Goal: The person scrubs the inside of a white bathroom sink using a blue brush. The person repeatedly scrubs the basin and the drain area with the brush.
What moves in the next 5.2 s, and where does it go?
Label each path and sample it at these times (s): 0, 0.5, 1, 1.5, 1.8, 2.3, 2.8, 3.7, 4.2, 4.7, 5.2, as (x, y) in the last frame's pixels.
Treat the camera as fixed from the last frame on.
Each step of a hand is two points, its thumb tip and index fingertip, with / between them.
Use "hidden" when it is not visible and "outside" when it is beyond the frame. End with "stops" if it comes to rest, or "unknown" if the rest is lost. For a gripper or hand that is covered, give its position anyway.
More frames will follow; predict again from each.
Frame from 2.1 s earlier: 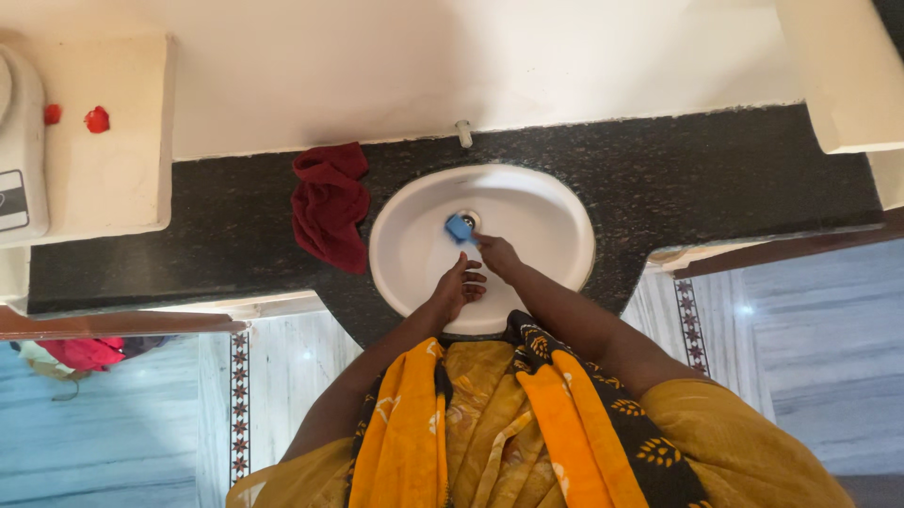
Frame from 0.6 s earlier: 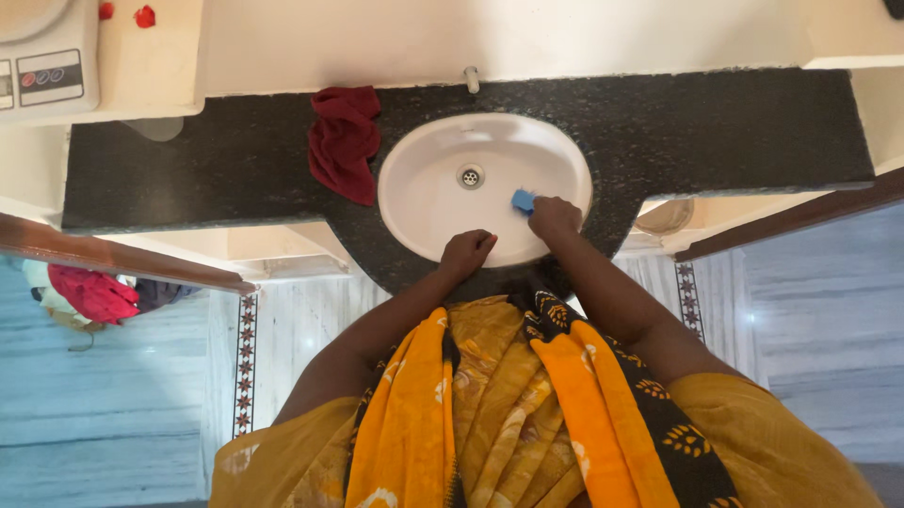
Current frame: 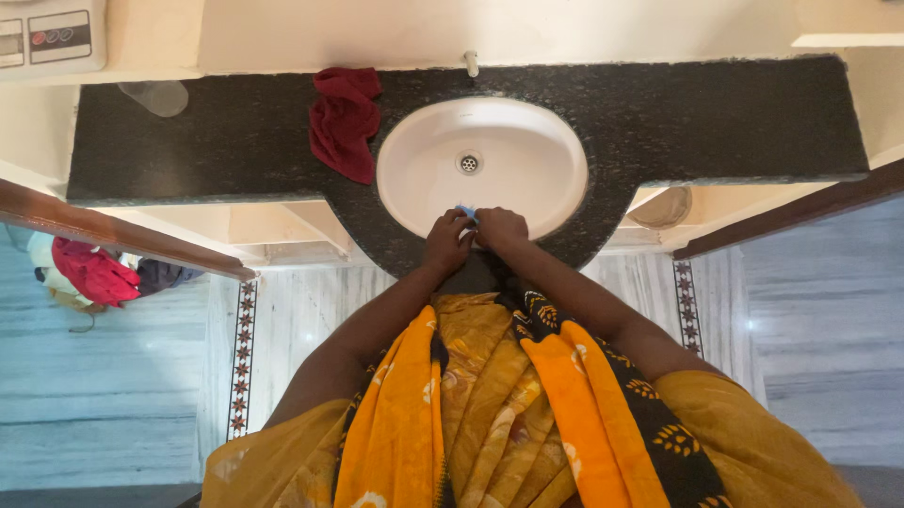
blue scrub brush: (468, 214) (478, 195) (463, 165) (466, 164) (486, 157) (435, 180) (462, 122) (457, 180) (501, 205) (508, 204) (485, 209)
left hand: (473, 234)/(471, 223) (454, 229)/(454, 228) (459, 236)/(458, 234) (467, 236)/(460, 238) (470, 236)/(460, 238) (469, 235)/(457, 238) (469, 232)/(459, 237) (464, 226)/(454, 232) (449, 224)/(440, 226) (443, 226)/(437, 226) (421, 189)/(386, 168)
right hand: (486, 227)/(486, 218) (493, 199)/(493, 196) (469, 178)/(470, 172) (469, 184)/(472, 173) (482, 170)/(483, 158) (451, 200)/(450, 188) (470, 153)/(470, 138) (472, 191)/(463, 189) (520, 206)/(511, 203) (525, 218)/(516, 212) (502, 223)/(499, 215)

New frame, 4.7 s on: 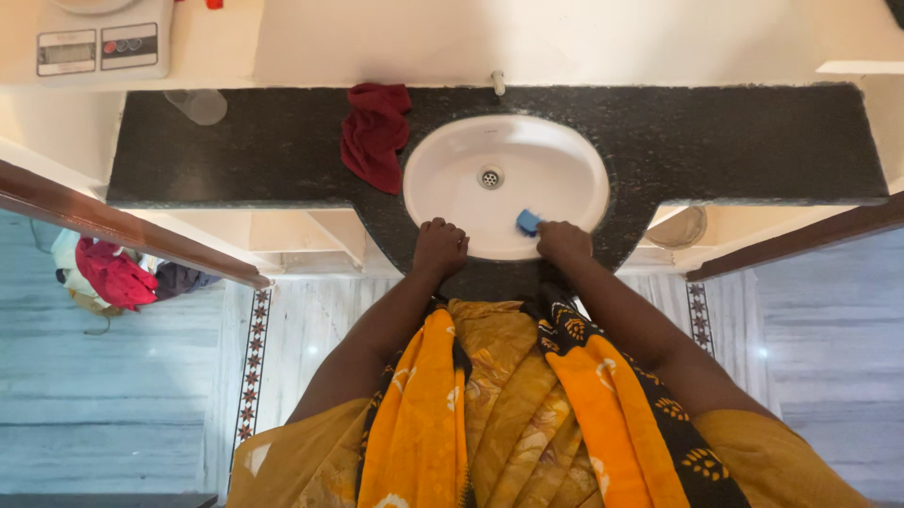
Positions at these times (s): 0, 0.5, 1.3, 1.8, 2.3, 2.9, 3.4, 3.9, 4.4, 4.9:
blue scrub brush: (530, 223) (507, 227) (538, 215) (480, 192) (477, 189) (520, 179) (540, 135) (496, 138) (488, 141) (502, 150)
left hand: (465, 241)/(460, 242) (445, 205)/(412, 183) (483, 250)/(475, 247) (485, 214)/(482, 231) (491, 208)/(496, 241) (504, 212)/(511, 234) (512, 180)/(511, 186) (512, 185)/(502, 189) (508, 188)/(504, 196) (510, 204)/(517, 221)
right hand: (546, 237)/(537, 230) (524, 241)/(520, 233) (546, 222)/(544, 226) (484, 210)/(482, 219) (490, 212)/(482, 214) (502, 198)/(497, 200) (524, 162)/(516, 164) (505, 168)/(497, 169) (491, 167)/(487, 176) (510, 179)/(505, 186)

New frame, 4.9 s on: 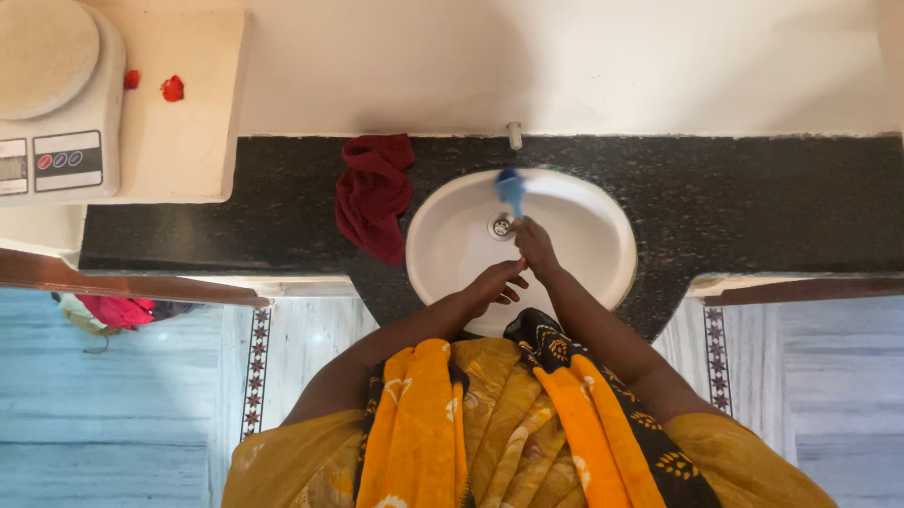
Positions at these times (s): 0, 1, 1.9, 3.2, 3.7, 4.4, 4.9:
blue scrub brush: (513, 190) (488, 234) (523, 219) (474, 266) (460, 258) (457, 263) (473, 258)
left hand: (520, 259)/(527, 271) (507, 262)/(512, 272) (498, 262)/(509, 276) (520, 307)/(496, 294) (513, 323)/(478, 290) (509, 320)/(486, 291) (454, 359)/(475, 359)
right hand: (522, 223)/(516, 228) (506, 245)/(504, 232) (535, 239)/(534, 226) (489, 278)/(484, 281) (482, 275)/(472, 265) (477, 275)/(466, 266) (485, 270)/(479, 261)

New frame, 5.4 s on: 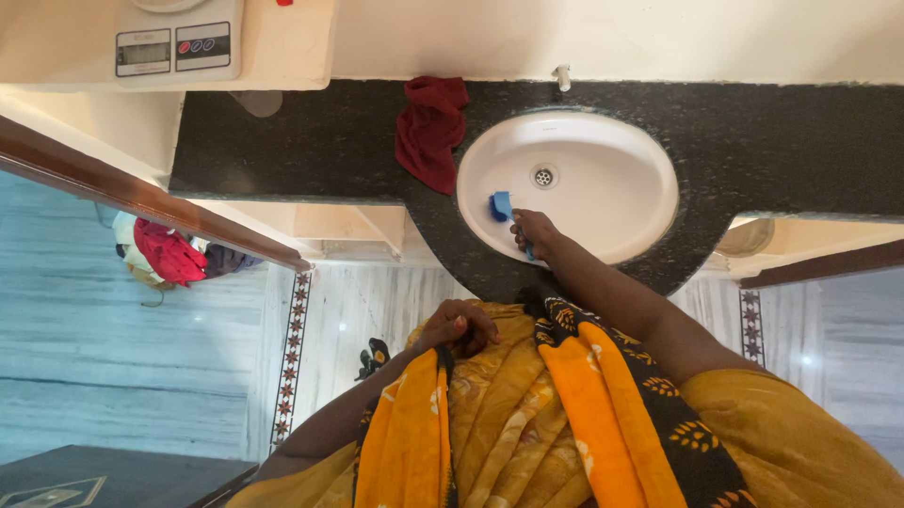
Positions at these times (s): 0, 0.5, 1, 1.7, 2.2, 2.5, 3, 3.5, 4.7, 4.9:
blue scrub brush: (503, 207) (587, 212) (591, 209) (545, 193) (532, 166) (595, 172) (583, 221) (598, 224) (608, 226) (567, 243)
left hand: (457, 320)/(490, 338) (484, 279)/(491, 289) (530, 260)/(530, 253) (533, 266)/(527, 265) (523, 268)/(527, 261) (532, 260)/(525, 260) (530, 261)/(523, 262) (527, 261)/(521, 261) (520, 248)/(514, 251) (520, 247)/(513, 250)
right hand: (516, 218)/(510, 210) (592, 233)/(586, 230) (590, 229)/(594, 226) (557, 211)/(554, 201) (546, 192)/(539, 173) (602, 203)/(603, 177) (600, 242)/(596, 230) (608, 245)/(609, 243) (616, 249)/(615, 243) (595, 261)/(585, 247)

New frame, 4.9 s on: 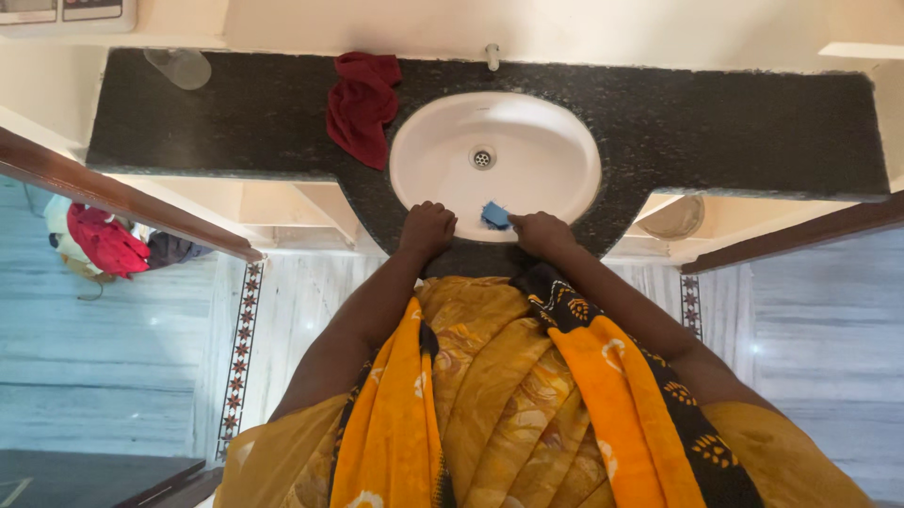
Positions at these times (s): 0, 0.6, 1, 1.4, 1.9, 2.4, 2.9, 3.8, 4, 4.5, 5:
blue scrub brush: (497, 216) (508, 181) (491, 156) (455, 170) (495, 157) (494, 120) (431, 134) (458, 160) (476, 165) (482, 162) (500, 193)
left hand: (453, 221)/(448, 224) (458, 232)/(450, 232) (470, 228)/(461, 230) (479, 221)/(468, 231) (490, 215)/(486, 218) (492, 183)/(505, 179) (468, 178)/(479, 178) (485, 185)/(489, 199) (488, 188)/(497, 204) (486, 199)/(492, 211) (486, 213)/(489, 218)
right hand: (522, 232)/(514, 220) (503, 203)/(503, 196) (489, 174)/(495, 163) (465, 189)/(460, 191) (487, 173)/(487, 173) (493, 159)/(501, 142) (452, 164)/(449, 146) (479, 174)/(478, 155) (486, 184)/(485, 165) (493, 181)/(488, 169) (515, 208)/(512, 202)

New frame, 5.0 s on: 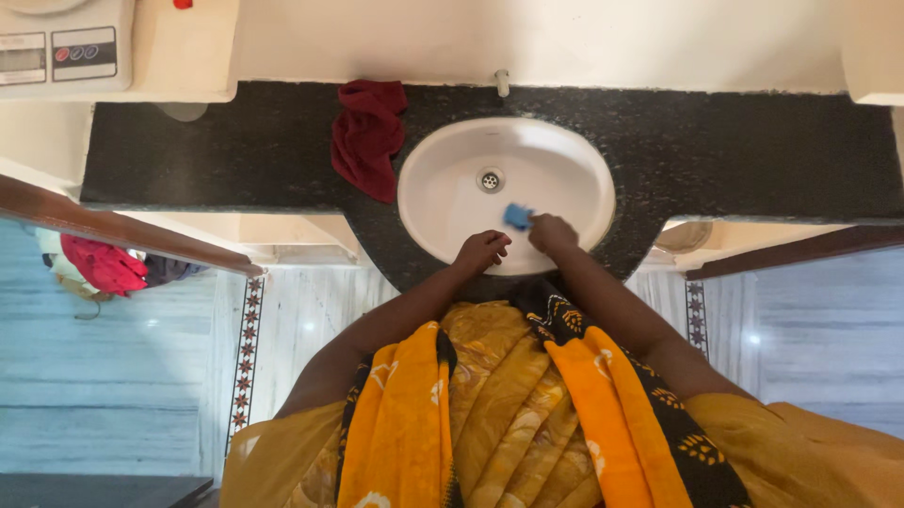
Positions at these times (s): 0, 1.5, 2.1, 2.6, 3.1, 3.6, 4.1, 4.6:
blue scrub brush: (518, 217) (511, 192) (458, 192) (539, 181) (496, 249) (513, 231) (541, 201) (496, 186)
left hand: (507, 240)/(509, 244) (495, 226)/(475, 216) (489, 216)/(495, 236) (536, 212)/(536, 220) (504, 223)/(501, 221) (473, 251)/(475, 240) (478, 256)/(480, 232) (479, 258)/(479, 237)
right hand: (534, 233)/(530, 226) (511, 212)/(508, 206) (474, 211)/(468, 205) (530, 206)/(540, 192) (525, 255)/(514, 250) (530, 251)/(533, 245) (540, 223)/(542, 221) (503, 208)/(502, 197)

